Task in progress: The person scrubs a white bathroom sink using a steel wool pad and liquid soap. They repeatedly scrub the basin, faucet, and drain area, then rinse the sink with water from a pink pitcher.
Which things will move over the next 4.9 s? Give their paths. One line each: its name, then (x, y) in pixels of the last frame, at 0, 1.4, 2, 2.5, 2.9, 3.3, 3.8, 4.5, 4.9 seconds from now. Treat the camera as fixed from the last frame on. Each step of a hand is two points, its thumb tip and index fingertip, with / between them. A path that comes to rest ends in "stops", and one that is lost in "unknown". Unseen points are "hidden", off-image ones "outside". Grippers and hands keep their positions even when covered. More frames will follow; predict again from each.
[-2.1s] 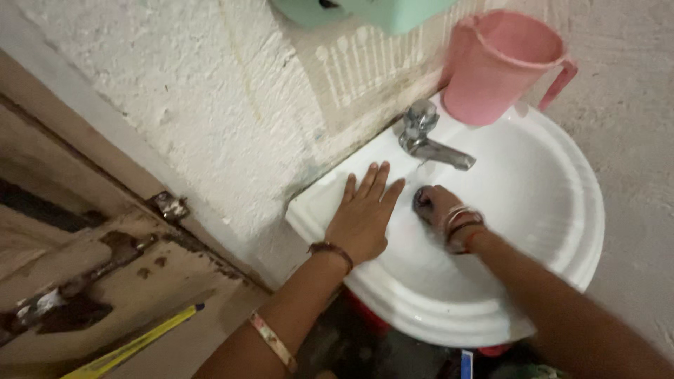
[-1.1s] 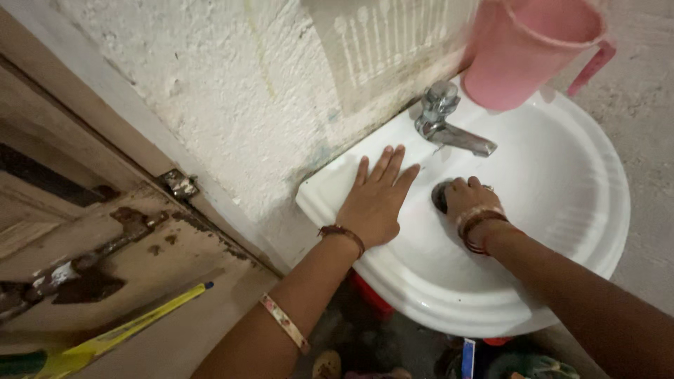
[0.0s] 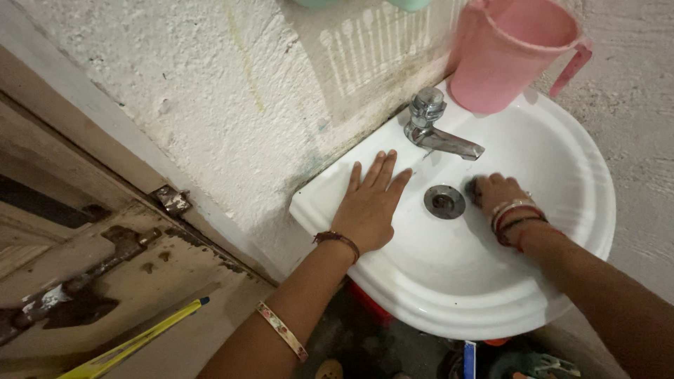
dark steel wool pad: (475, 189) (469, 183) (430, 200) (437, 199) (441, 202) (434, 213) (439, 179) (445, 231) (443, 197)
right hand: (467, 199)/(469, 192) (466, 201)/(462, 193) (440, 206)/(442, 206) (447, 211)/(439, 197) (457, 214)/(446, 203) (449, 215)/(445, 212) (437, 197)/(440, 188) (452, 228)/(450, 224) (448, 207)/(441, 196)

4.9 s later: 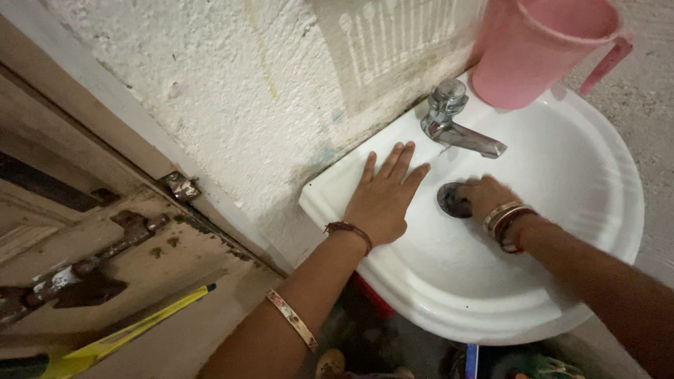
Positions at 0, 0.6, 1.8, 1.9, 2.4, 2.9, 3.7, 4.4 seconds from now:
dark steel wool pad: (458, 199) (448, 198) (435, 195) (437, 207) (459, 204) (434, 202) (455, 210) (454, 212)
right hand: (463, 210)/(455, 198) (454, 205)/(452, 203) (441, 203)/(439, 196) (443, 209)/(438, 200) (463, 214)/(460, 206) (429, 214)/(440, 204) (453, 233)/(453, 210) (451, 230)/(445, 213)

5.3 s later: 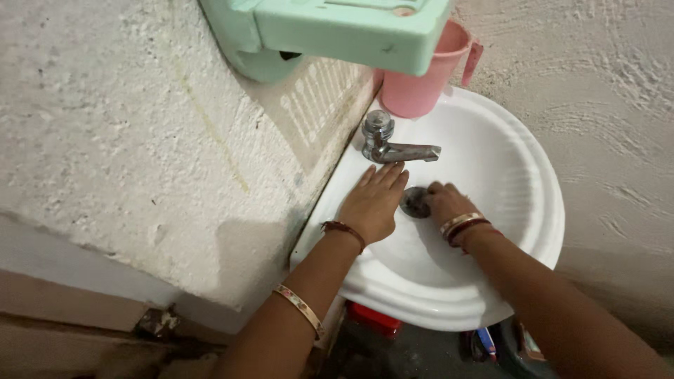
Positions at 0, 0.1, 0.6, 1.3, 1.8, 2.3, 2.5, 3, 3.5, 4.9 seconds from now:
dark steel wool pad: (424, 198) (420, 191) (417, 192) (412, 194) (422, 201) (430, 197) (433, 195) (441, 192) (445, 205) (410, 201)
right hand: (430, 210)/(422, 206) (430, 201)/(426, 199) (410, 204)/(414, 200) (410, 205)/(412, 198) (431, 203)/(420, 198) (400, 197)/(402, 188) (398, 203)/(400, 195) (439, 211)/(439, 198) (440, 223)/(448, 209) (418, 207)/(411, 198)

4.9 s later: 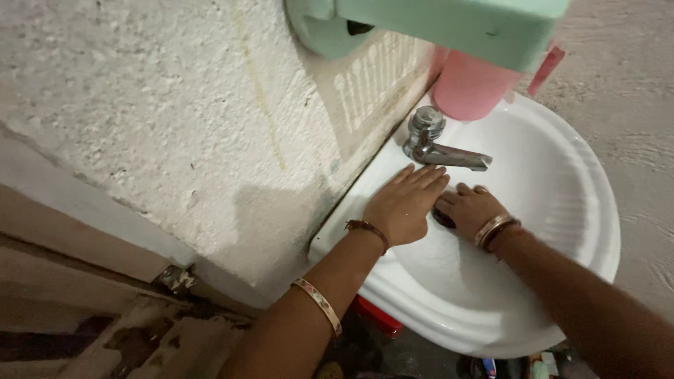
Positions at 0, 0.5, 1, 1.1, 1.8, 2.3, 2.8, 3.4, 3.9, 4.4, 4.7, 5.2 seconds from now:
dark steel wool pad: (443, 211) (441, 205) (431, 217) (429, 219) (438, 205) (476, 205) (452, 211) (446, 210) (441, 209) (440, 207) (441, 209) (431, 226)
right hand: (451, 218)/(445, 207) (448, 218)/(439, 204) (431, 221)/(433, 214) (424, 218)/(423, 215) (432, 204)/(435, 201) (473, 211)/(470, 207) (451, 224)/(446, 213) (435, 211)/(434, 210) (447, 215)/(443, 208) (448, 212)/(442, 211) (448, 213)/(447, 209) (422, 234)/(422, 229)

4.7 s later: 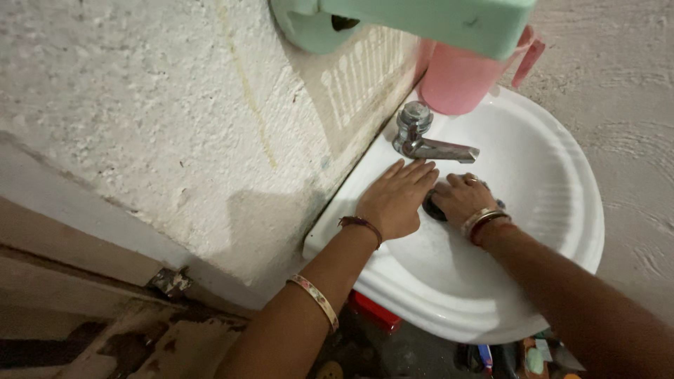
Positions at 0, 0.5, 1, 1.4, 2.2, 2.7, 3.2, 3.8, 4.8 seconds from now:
dark steel wool pad: (434, 201) (424, 218) (474, 175) (425, 228) (516, 141) (423, 264) (442, 190) (427, 205) hidden
right hand: (441, 205)/(439, 201) (415, 227)/(416, 221) (472, 182)/(470, 179) (425, 240)/(413, 216) (499, 183)/(507, 141) (436, 277)/(424, 268) (449, 192)/(440, 181) (435, 212)/(430, 197) (424, 204)/(428, 201)

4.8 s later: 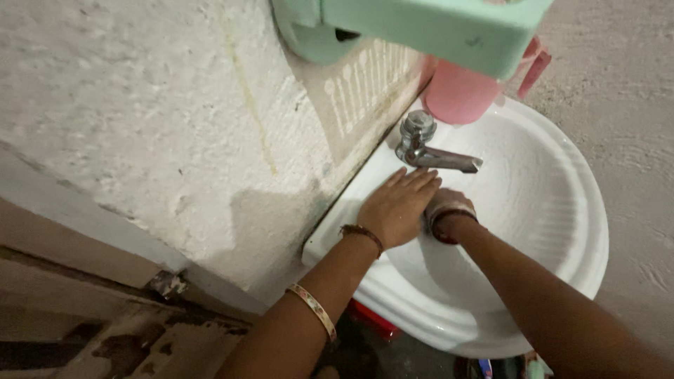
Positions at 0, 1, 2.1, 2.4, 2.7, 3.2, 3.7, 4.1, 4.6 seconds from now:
dark steel wool pad: hidden (489, 167) (527, 179) (494, 257) (408, 264) (450, 205) (446, 209) (443, 212) (441, 208)
right hand: (430, 210)/(434, 207) (489, 176)/(490, 166) (529, 206)/(542, 166) (495, 278)/(516, 267) (414, 275)/(407, 258) (461, 211)/(452, 201) (438, 210)/(441, 205) (448, 215)/(434, 211) (437, 204)/(442, 210)

